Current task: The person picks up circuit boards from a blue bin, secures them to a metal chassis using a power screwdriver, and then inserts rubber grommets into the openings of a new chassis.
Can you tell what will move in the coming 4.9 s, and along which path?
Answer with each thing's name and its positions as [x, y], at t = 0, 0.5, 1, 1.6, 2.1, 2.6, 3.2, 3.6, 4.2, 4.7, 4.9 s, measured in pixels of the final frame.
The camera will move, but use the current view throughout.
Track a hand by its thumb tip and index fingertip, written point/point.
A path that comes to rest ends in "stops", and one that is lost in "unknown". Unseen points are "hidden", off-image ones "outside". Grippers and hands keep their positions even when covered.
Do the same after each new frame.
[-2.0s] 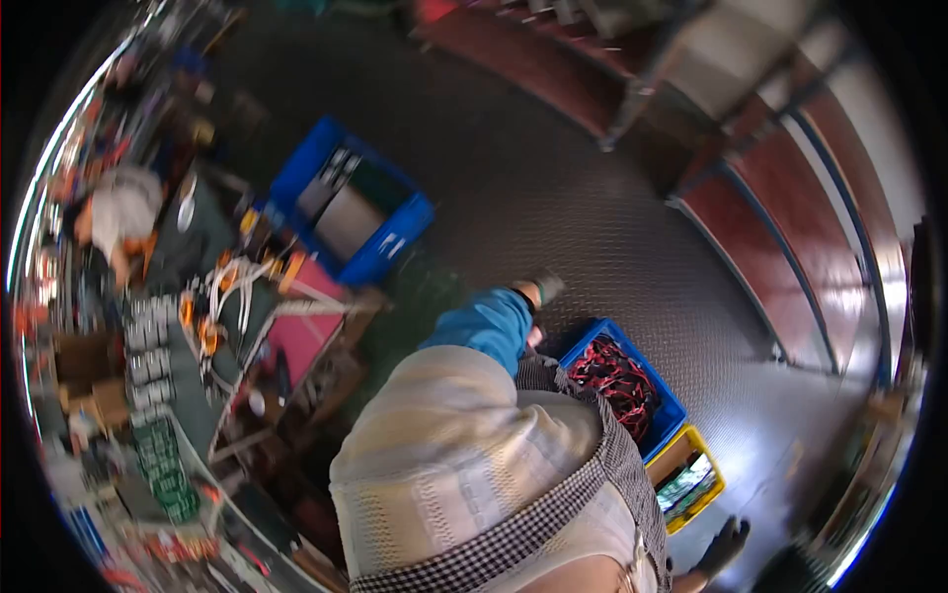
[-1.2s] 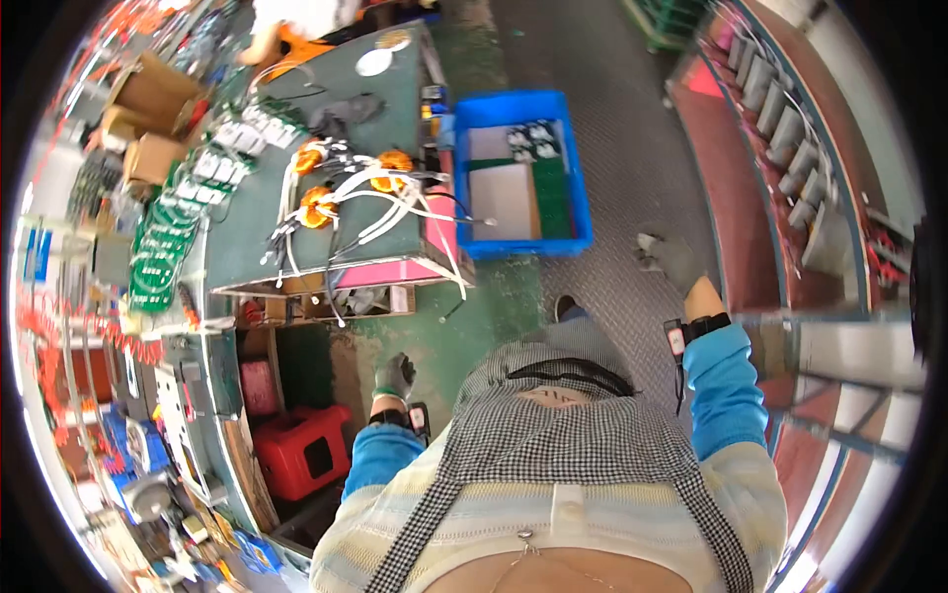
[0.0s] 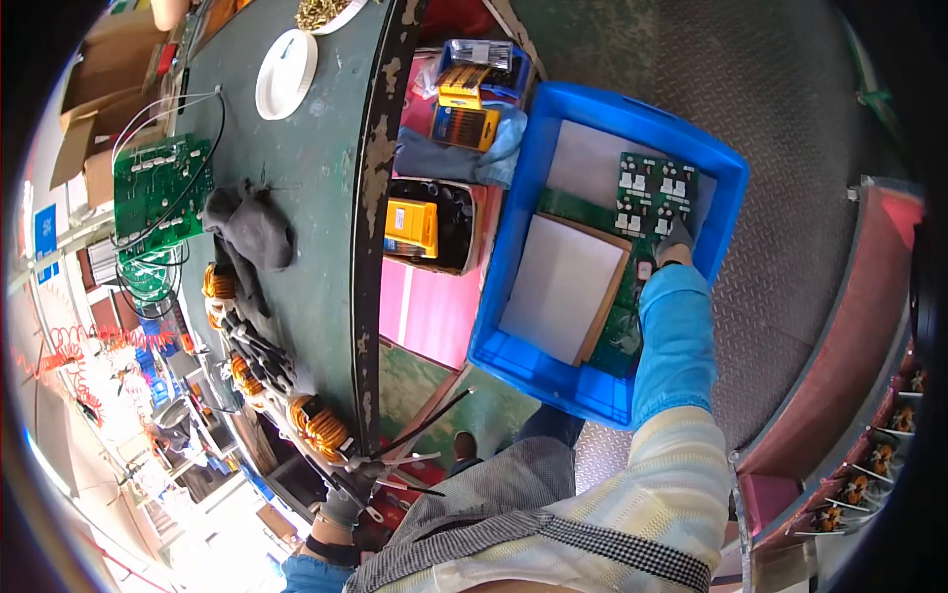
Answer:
small green relay circuit board: [637, 176] [637, 176] [613, 164] [653, 228] [728, 423] [307, 568] [300, 577] [298, 564] [299, 569] [281, 552] [274, 545]
small green relay circuit board: [677, 182] hidden hidden hidden hidden hidden hidden [293, 548] [288, 552] [271, 536] [265, 529]
small green relay circuit board: [633, 216] [632, 217] [623, 210] [615, 219] [713, 418] [274, 575] [311, 576] [281, 540] [297, 519] [286, 528] [286, 528]
small green relay circuit board: [670, 221] [675, 206] [642, 199] [597, 191] [686, 269] [281, 584] [295, 558] [273, 529] [284, 504] [279, 516] [279, 516]
left hand: [377, 475]/[379, 469] [382, 468]/[382, 467] [383, 473]/[380, 472] [384, 465]/[383, 462] [371, 475]/[308, 435] outside/[255, 547] [311, 588]/[303, 572] [309, 577]/[299, 561] [308, 577]/[302, 568] [277, 552]/[280, 549] [273, 549]/[275, 541]
right hand: [675, 213]/[666, 212] [684, 203]/[680, 201] [623, 212]/[642, 219] [619, 219]/[630, 215] [745, 469]/[747, 384] [280, 586]/[271, 559] [285, 554]/[295, 554] [264, 531]/[275, 538] [280, 512]/[284, 506] [265, 538]/[272, 539] [258, 532]/[269, 534]

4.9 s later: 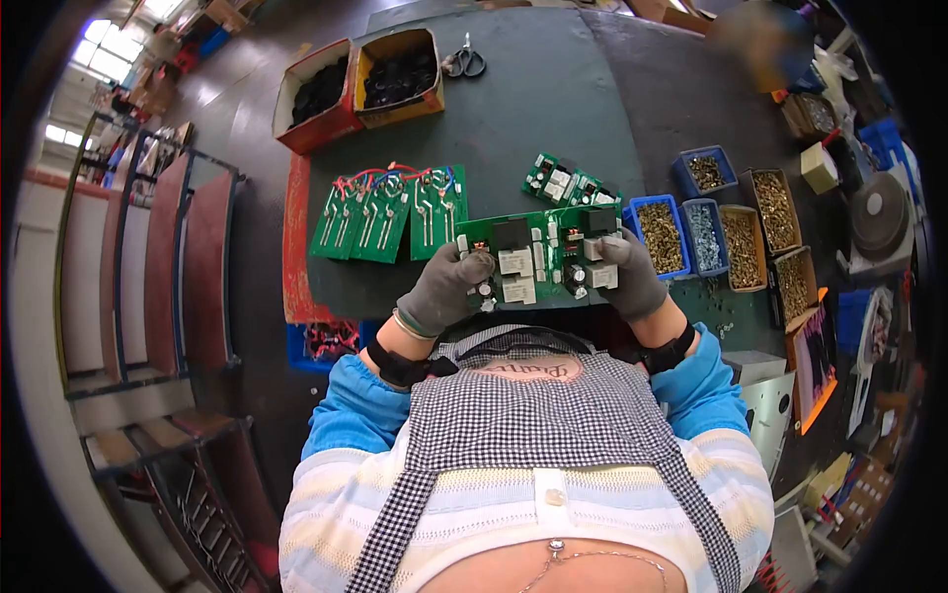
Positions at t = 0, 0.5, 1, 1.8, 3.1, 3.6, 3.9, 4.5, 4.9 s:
small green relay circuit board: [498, 261] [498, 287] [473, 250] [477, 262] hidden hidden [477, 255] stops
small green relay circuit board: [582, 252] [554, 232] [491, 204] stops
small green relay circuit board: [551, 179] [551, 179] [552, 179] [554, 178] [476, 255] [479, 228] [616, 350] [687, 496] [776, 445]
left hand: [486, 257]/[515, 244] [490, 274]/[507, 274] [458, 256]/[472, 245] [455, 267]/[456, 263] [465, 246]/[475, 231] [444, 235]/[479, 217] [569, 372]/[611, 317] [663, 514]/[727, 513] [762, 458]/[807, 446]
right hand: [603, 241]/[564, 226] [555, 235]/[554, 225] [477, 206]/[483, 201] [583, 216]/[586, 157] [586, 208]/[579, 203] [542, 251]/[551, 204] [628, 375]/[639, 336] [699, 522]/[720, 503] [700, 548]/[714, 540]

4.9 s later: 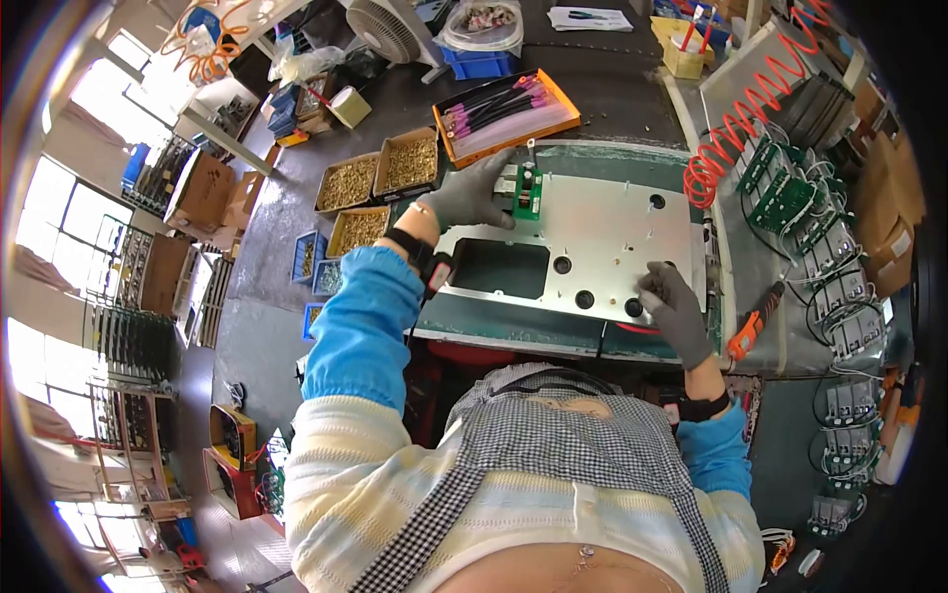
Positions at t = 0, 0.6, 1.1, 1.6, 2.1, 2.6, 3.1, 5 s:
large green circuit board with red and blue wires: [281, 462] [281, 462] [281, 462] [283, 460] [281, 460] [238, 437] [410, 270] [499, 270]
orange and black power screwdriver: [752, 323] [752, 323] [752, 323] [752, 323] [752, 323] [752, 323] [752, 323] [746, 380]
left hand: [507, 226]/[505, 148] [488, 227]/[476, 152] [268, 406]/[268, 403] [274, 450]/[251, 439] [268, 441]/[263, 427] [214, 420]/[221, 427] [319, 235]/[337, 242] [366, 270]/[369, 257]
right hand: [645, 297]/[647, 269] [643, 290]/[648, 265] [453, 280]/[439, 259] [382, 333]/[371, 318] [366, 353]/[356, 338] [377, 346]/[373, 327] [503, 307]/[506, 269] [709, 332]/[737, 304]

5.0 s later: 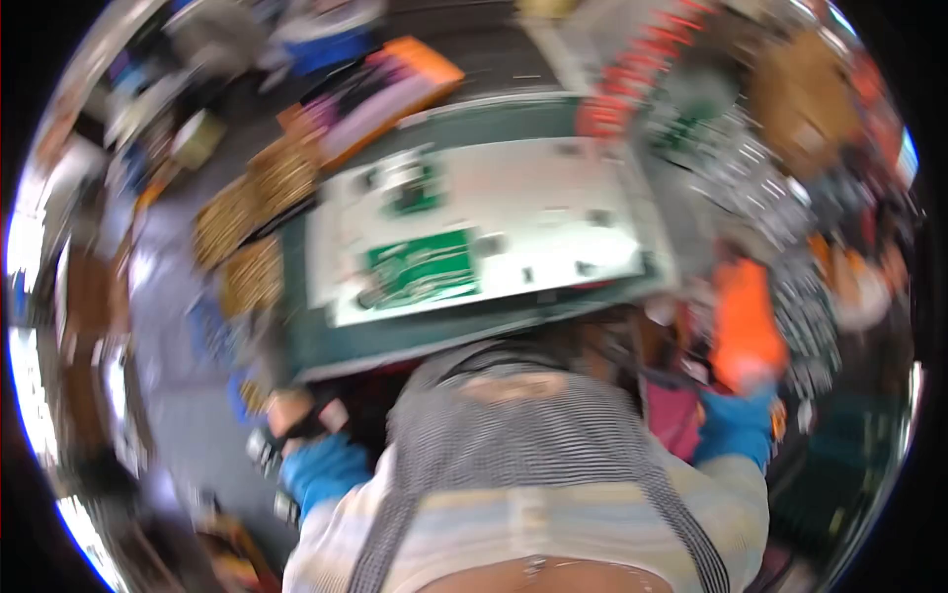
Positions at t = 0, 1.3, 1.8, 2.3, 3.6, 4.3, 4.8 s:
orange and black power screwdriver: [744, 319] [303, 283] [379, 186] [454, 199] [492, 177] [505, 189] [515, 192]
left hand: [274, 320]/[271, 304] [251, 396]/[245, 389] [228, 375]/[238, 359] [387, 295]/[385, 281] [410, 295]/[394, 282] stops
right hand: [686, 280]/[712, 250] [366, 296]/[374, 201] [458, 138]/[414, 85] [546, 179]/[497, 99] [542, 151]/[499, 118] [549, 169]/[514, 106] [555, 172]/[527, 111]

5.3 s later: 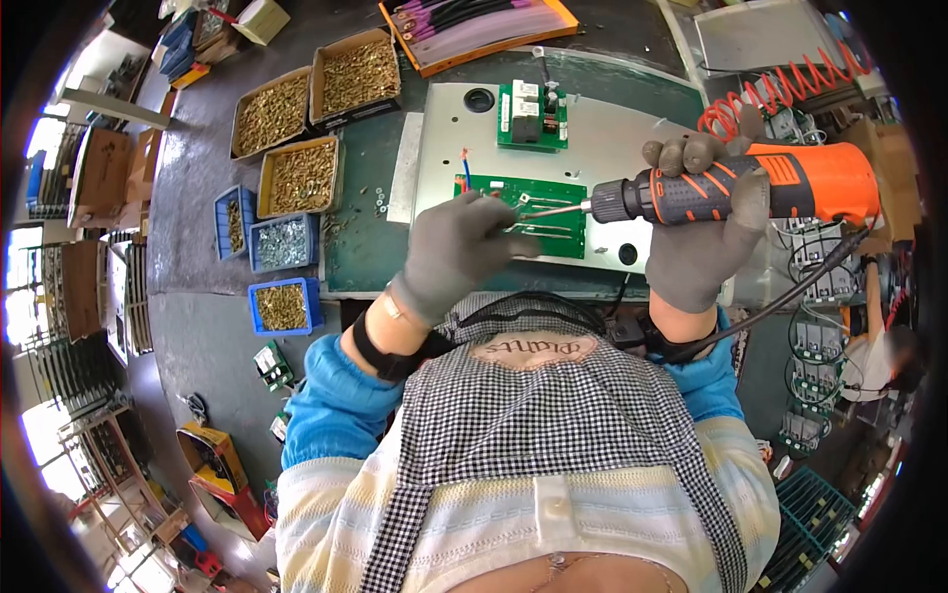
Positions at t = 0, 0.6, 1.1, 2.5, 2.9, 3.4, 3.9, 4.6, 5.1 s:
orange and black power screwdriver: [748, 188] [751, 185] [709, 110] [540, 167] [558, 209] [578, 243] [515, 212] [511, 223] [492, 204]
left hand: [516, 244]/[505, 233] [491, 194]/[475, 182] [483, 180]/[479, 184] [420, 264]/[416, 252] [427, 271]/[421, 261] [430, 277]/[424, 260] [390, 262]/[408, 246] [398, 265]/[420, 263] [403, 259]/[418, 259]
right hand: [757, 184]/[744, 108] [709, 166]/[707, 158] [630, 132]/[649, 96] [533, 157]/[533, 72] [553, 196]/[533, 160] [525, 223]/[570, 155] [416, 228]/[446, 164] [451, 230]/[459, 209] [422, 229]/[435, 162]

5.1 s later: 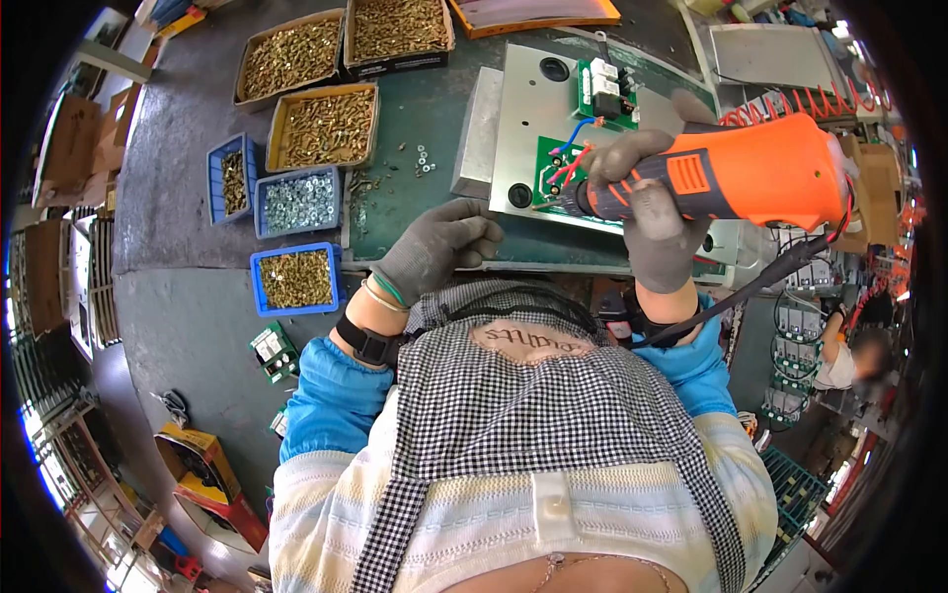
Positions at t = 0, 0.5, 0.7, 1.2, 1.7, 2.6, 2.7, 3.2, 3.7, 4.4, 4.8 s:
orange and black power screwdriver: [718, 175] [679, 111] [684, 117] [751, 199] [761, 225] [777, 258] [777, 254] [768, 182] [813, 242] [813, 233] [805, 232]
left hand: [480, 221]/[494, 222] [476, 216]/[494, 221] [471, 223]/[487, 223] [517, 231]/[532, 223] [546, 238]/[546, 223] [570, 230]/[579, 223] [573, 217]/[581, 209] [575, 202]/[583, 195] [613, 223]/[609, 220] [627, 204]/[630, 204] [624, 208]/[621, 199]
right hand: [632, 181]/[644, 120] [580, 164]/[599, 66] [595, 177]/[584, 121] [771, 208]/[733, 113] [755, 226]/[755, 148] [726, 230]/[765, 190] [720, 223]/[761, 187] [679, 190]/[697, 156] [776, 238]/[786, 186] [808, 218]/[790, 206] [820, 225]/[803, 189]

